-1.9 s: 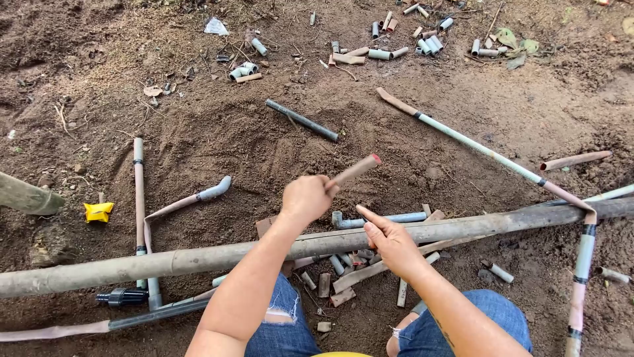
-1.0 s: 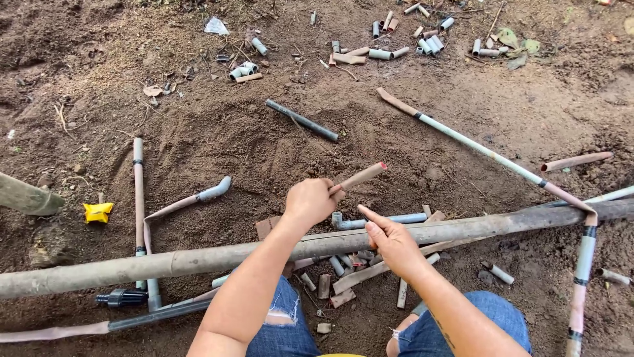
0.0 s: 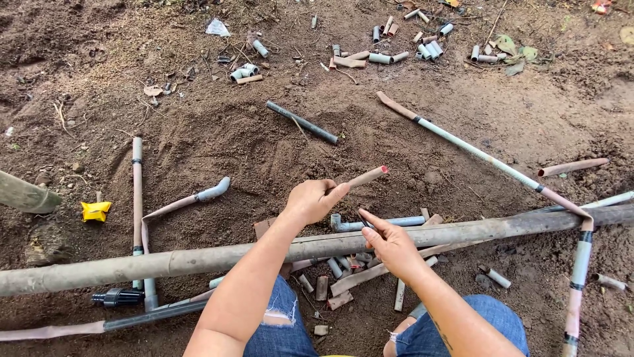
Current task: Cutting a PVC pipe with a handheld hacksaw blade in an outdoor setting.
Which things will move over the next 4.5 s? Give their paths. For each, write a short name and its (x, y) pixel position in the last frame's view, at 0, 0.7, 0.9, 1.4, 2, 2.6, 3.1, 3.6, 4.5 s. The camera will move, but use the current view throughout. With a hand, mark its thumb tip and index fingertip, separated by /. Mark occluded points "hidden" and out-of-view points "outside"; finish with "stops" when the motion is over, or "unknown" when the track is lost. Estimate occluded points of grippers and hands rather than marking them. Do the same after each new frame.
short brown PVC pipe with red end: (354, 183) (351, 179) (345, 175) (345, 171) (345, 169) (343, 171) (348, 172) (348, 168) (345, 172)
hacksaw blade with black handle: (347, 196) (342, 194) (338, 191) (338, 187) (338, 187) (337, 188) (341, 190) (340, 188) (347, 196)
left hand: (347, 187)/(334, 202) (336, 177)/(329, 200) (330, 173)/(329, 197) (331, 170)/(327, 198) (330, 169)/(328, 196) (329, 170)/(327, 197) (335, 172)/(331, 200) (334, 171)/(336, 196) (355, 201)/(333, 194)
right hand: (365, 229)/(361, 210) (366, 237)/(370, 205) (451, 225)/(463, 153) outside (513, 299)/(513, 269) (465, 271)/(435, 267) (472, 247)/(487, 221) (358, 237)/(357, 205) (373, 218)/(363, 199)

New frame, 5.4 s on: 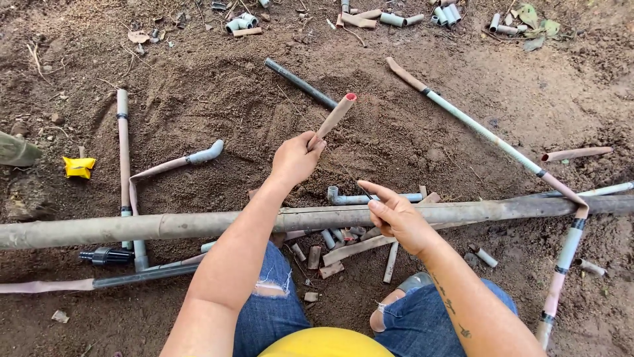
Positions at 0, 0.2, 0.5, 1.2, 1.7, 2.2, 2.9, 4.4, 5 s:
short brown PVC pipe with red end: (328, 125) (326, 125) (322, 124) (313, 122) (310, 116) (306, 113) (328, 127) (326, 131) (322, 129)
left hand: (321, 147)/(321, 149) (321, 147)/(320, 148) (311, 143)/(310, 148) (304, 141)/(306, 146) (309, 140)/(308, 143) (303, 136)/(302, 140) (321, 149)/(320, 153) (322, 155)/(319, 155) (319, 153)/(315, 156)

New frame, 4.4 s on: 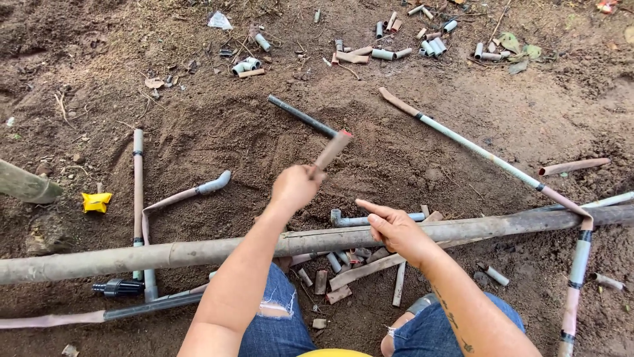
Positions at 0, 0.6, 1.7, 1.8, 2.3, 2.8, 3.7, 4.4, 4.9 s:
short brown PVC pipe with red end: (325, 159) (321, 158) (336, 168) (343, 173) (327, 161) (349, 180) (330, 164) (330, 164) (346, 178)
left hand: (322, 182)/(320, 182) (319, 180)/(316, 182) (330, 185)/(324, 188) (335, 189)/(328, 192) (325, 181)/(320, 186) (335, 194)/(332, 197) (327, 182)/(323, 190) (326, 184)/(322, 187) (337, 193)/(331, 196)

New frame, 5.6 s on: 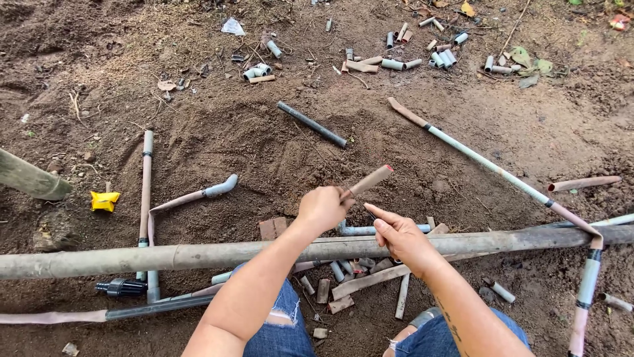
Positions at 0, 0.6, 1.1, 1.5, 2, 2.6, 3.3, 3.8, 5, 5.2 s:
short brown PVC pipe with red end: (359, 187) (346, 178) (360, 189) (339, 174) (355, 185) (345, 179) (348, 178) (358, 189) (347, 179) (358, 189)
left hand: (347, 200)/(342, 204) (340, 198)/(335, 201) (347, 204)/(342, 209) (336, 193)/(330, 199) (345, 202)/(339, 206) (340, 197)/(334, 202) (341, 197)/(335, 204) (345, 203)/(341, 208) (339, 194)/(335, 202) (344, 200)/(337, 209)

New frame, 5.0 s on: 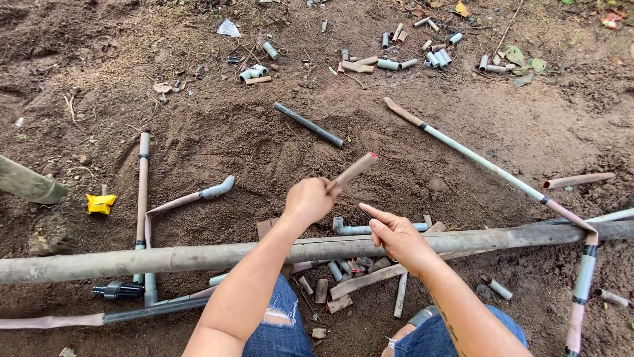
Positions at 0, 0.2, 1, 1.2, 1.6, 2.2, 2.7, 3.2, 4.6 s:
short brown PVC pipe with red end: (345, 178) (355, 187) (347, 178) (339, 171) (346, 177) (340, 172) (362, 192) (349, 180) (344, 177)
left hand: (337, 193)/(333, 201) (342, 199)/(336, 208) (336, 195)/(329, 201) (332, 191)/(327, 197) (338, 194)/(332, 201) (334, 192)/(328, 196) (348, 203)/(343, 210) (339, 199)/(334, 204) (339, 196)/(333, 199)

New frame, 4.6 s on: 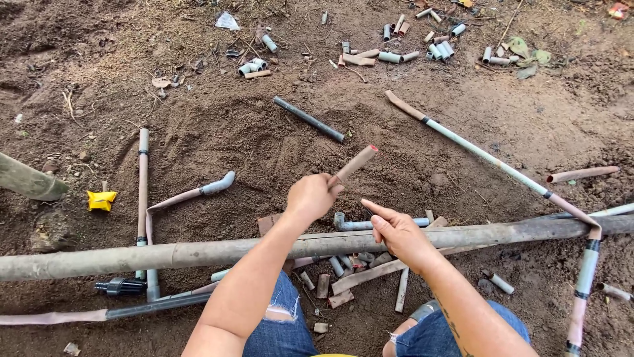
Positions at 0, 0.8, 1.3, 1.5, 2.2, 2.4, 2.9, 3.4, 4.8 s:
short brown PVC pipe with red end: (346, 173) (342, 168) (362, 184) (343, 169) (342, 168) (355, 178) (342, 169) (353, 178) (362, 183)
left hand: (341, 191)/(334, 195) (340, 192)/(334, 193) (349, 198)/(344, 200) (339, 190)/(333, 191) (340, 191)/(335, 193) (347, 197)/(341, 199) (339, 191)/(330, 193) (343, 194)/(339, 199) (361, 205)/(348, 207)

